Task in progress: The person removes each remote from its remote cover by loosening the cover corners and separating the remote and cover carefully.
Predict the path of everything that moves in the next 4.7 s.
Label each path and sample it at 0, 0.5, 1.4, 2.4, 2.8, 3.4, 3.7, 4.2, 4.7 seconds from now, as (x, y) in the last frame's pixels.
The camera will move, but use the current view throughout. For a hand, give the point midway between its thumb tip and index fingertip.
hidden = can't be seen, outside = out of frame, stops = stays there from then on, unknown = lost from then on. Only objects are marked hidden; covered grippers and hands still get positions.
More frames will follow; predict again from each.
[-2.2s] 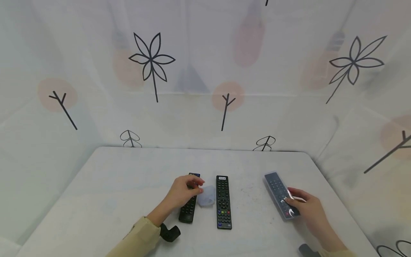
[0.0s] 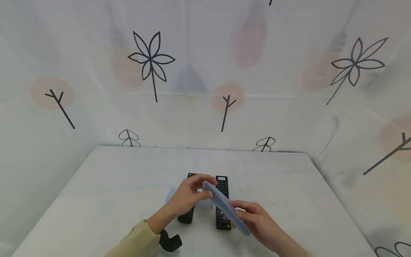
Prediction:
black remote control: (226, 208) (222, 216) (208, 213) (205, 209) stops
translucent bluish remote cover: (226, 208) (222, 216) (209, 215) (204, 212) stops
left hand: (220, 187) (218, 193) (213, 193) (212, 200) (212, 199) (212, 199) (212, 199) (211, 197) (209, 196)
right hand: (235, 208) (226, 216) (219, 194) (215, 201) (220, 197) (220, 192) (219, 192) (220, 189) (212, 198)

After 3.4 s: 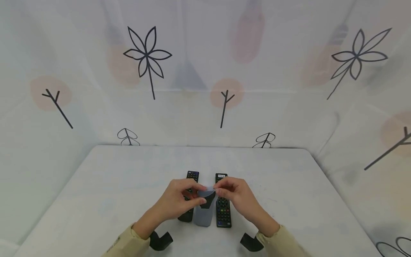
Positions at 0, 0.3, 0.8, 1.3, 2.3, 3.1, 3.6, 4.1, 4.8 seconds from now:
left hand: (211, 198) (212, 197) (211, 195) (209, 194) (203, 189) (206, 188) (205, 191) (198, 195) (202, 196)
right hand: (220, 190) (219, 190) (220, 187) (212, 197) (212, 197) (220, 191) (219, 191) (221, 197) (220, 197)

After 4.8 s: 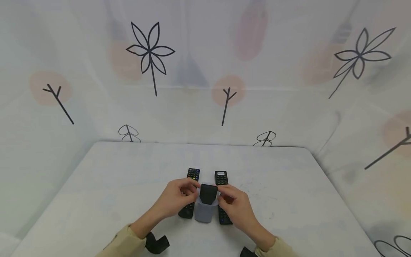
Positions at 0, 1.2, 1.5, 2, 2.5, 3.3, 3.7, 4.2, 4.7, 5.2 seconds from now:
black remote control: (206, 203) (205, 204) (204, 203) (206, 203) (206, 202) (211, 191) (212, 188) (213, 188) stops
translucent bluish remote cover: (205, 210) (204, 214) (204, 214) (204, 215) (202, 211) (196, 188) (195, 184) stops
left hand: (204, 193) (202, 205) (201, 207) (204, 206) (207, 193) (199, 186) (199, 184) (196, 183) (192, 181) (190, 181)
right hand: (222, 195) (219, 205) (221, 199) (215, 193) (218, 193) (226, 188) (228, 189) (230, 188) (235, 188) (238, 190)

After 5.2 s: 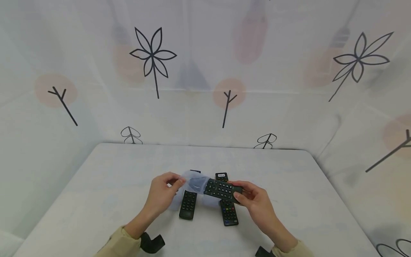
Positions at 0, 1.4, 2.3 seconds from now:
black remote control: (216, 188) (243, 184) (275, 187)
translucent bluish remote cover: (195, 182) (168, 168) (212, 178)
left hand: (190, 182) (165, 169) (208, 171)
right hand: (238, 191) (263, 186) (293, 192)

